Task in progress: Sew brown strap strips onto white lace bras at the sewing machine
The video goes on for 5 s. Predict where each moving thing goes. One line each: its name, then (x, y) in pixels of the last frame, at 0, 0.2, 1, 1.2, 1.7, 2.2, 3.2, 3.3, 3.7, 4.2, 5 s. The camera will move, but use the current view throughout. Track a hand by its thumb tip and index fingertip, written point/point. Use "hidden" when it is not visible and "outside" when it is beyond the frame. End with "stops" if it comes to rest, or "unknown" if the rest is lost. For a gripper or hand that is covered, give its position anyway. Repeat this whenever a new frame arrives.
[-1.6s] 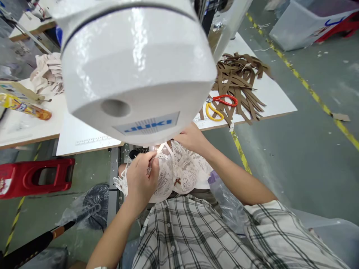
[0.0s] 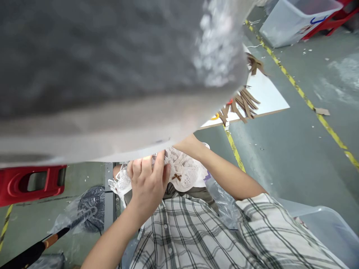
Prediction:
white lace bra: (173, 170) (175, 170) (173, 172) (175, 173) (176, 172) (164, 199) (142, 197) (143, 197) (161, 219) (155, 226) (165, 219)
brown strap strip: hidden hidden (164, 137) (165, 137) (167, 138) (168, 164) (165, 208) (163, 199) (149, 186) (138, 202) hidden
left hand: (167, 165)/(162, 148) (169, 166)/(164, 148) (147, 155)/(145, 156) (147, 152)/(145, 158) (148, 151)/(145, 156) (165, 185)/(154, 187) (140, 191)/(139, 194) (145, 196)/(148, 193) (137, 204)/(145, 202) (122, 218)/(131, 206) (159, 189)/(159, 191)

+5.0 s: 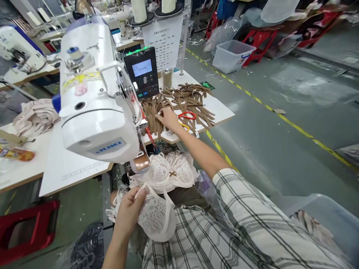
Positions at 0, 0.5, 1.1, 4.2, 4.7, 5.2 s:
white lace bra: (154, 214) (154, 210) (157, 210) (149, 183) (150, 181) (151, 180)
brown strap strip: (159, 122) (160, 133) (158, 171) hidden hidden hidden
left hand: (146, 189)/(149, 194) (148, 188)/(149, 193) (156, 192)/(152, 204) (140, 167)/(143, 163) (137, 171)/(141, 166) (134, 171)/(137, 167)
right hand: (159, 115)/(160, 113) (163, 136)/(167, 142) (155, 173)/(153, 178) unknown

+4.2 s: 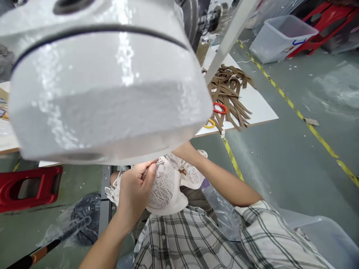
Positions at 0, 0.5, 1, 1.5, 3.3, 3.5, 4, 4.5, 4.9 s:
white lace bra: (164, 188) (164, 185) (165, 184) (164, 184) (171, 179) (169, 177) (167, 177) stops
left hand: (153, 165)/(157, 159) (150, 169)/(154, 162) (145, 168)/(148, 162) (145, 171)/(147, 161) (165, 172)/(160, 156) (161, 173)/(156, 159) (151, 166)/(146, 157) (146, 165)/(142, 158) (141, 165)/(138, 160)

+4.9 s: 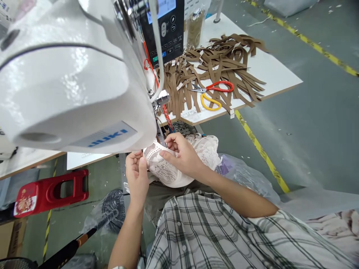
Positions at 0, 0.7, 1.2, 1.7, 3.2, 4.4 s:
white lace bra: (167, 167) (199, 182) (196, 184) (194, 185) (137, 189) (136, 185)
white lace bra: (206, 151) (206, 151) (206, 151) (206, 151) (174, 169) (196, 173)
brown strap strip: (161, 138) (175, 153) (159, 179) (157, 182) hidden hidden
left hand: (142, 156)/(141, 153) (167, 165)/(178, 161) (146, 190)/(155, 210) (142, 193)/(151, 214) (129, 190)/(127, 186) (185, 169)/(182, 179)
right hand: (159, 153)/(164, 144) (185, 171)/(180, 168) (203, 171)/(200, 180) (193, 178)/(188, 180) (181, 160)/(180, 147) (205, 92)/(208, 93)

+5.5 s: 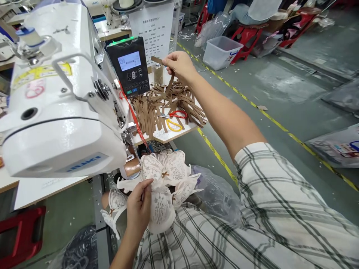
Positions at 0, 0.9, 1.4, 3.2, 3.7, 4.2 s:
white lace bra: (165, 200) (156, 218) (157, 213) (143, 191) (144, 190) (146, 191)
brown strap strip: (170, 77) (160, 181) (157, 180) hidden hidden hidden
left hand: (150, 187)/(153, 181) (145, 203)/(141, 216) (157, 184)/(163, 193) (130, 173)/(136, 170) stops
right hand: (163, 60)/(164, 62) (175, 160)/(177, 161) unknown

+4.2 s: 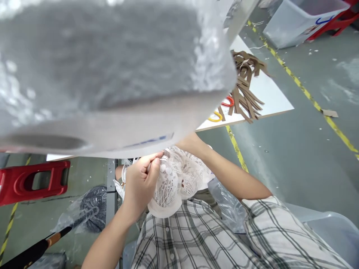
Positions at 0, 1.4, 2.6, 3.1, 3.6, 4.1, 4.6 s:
white lace bra: (174, 183) (173, 174) (177, 170) (179, 169) (175, 169) (173, 175) (175, 174)
left hand: (157, 159)/(161, 154) (143, 161)/(148, 154) (168, 165)/(166, 149) (169, 165)/(166, 150) (149, 160)/(146, 152) (145, 155)/(145, 166) (143, 154)/(143, 166)
right hand: (159, 129)/(164, 133) (157, 132)/(157, 132) unknown

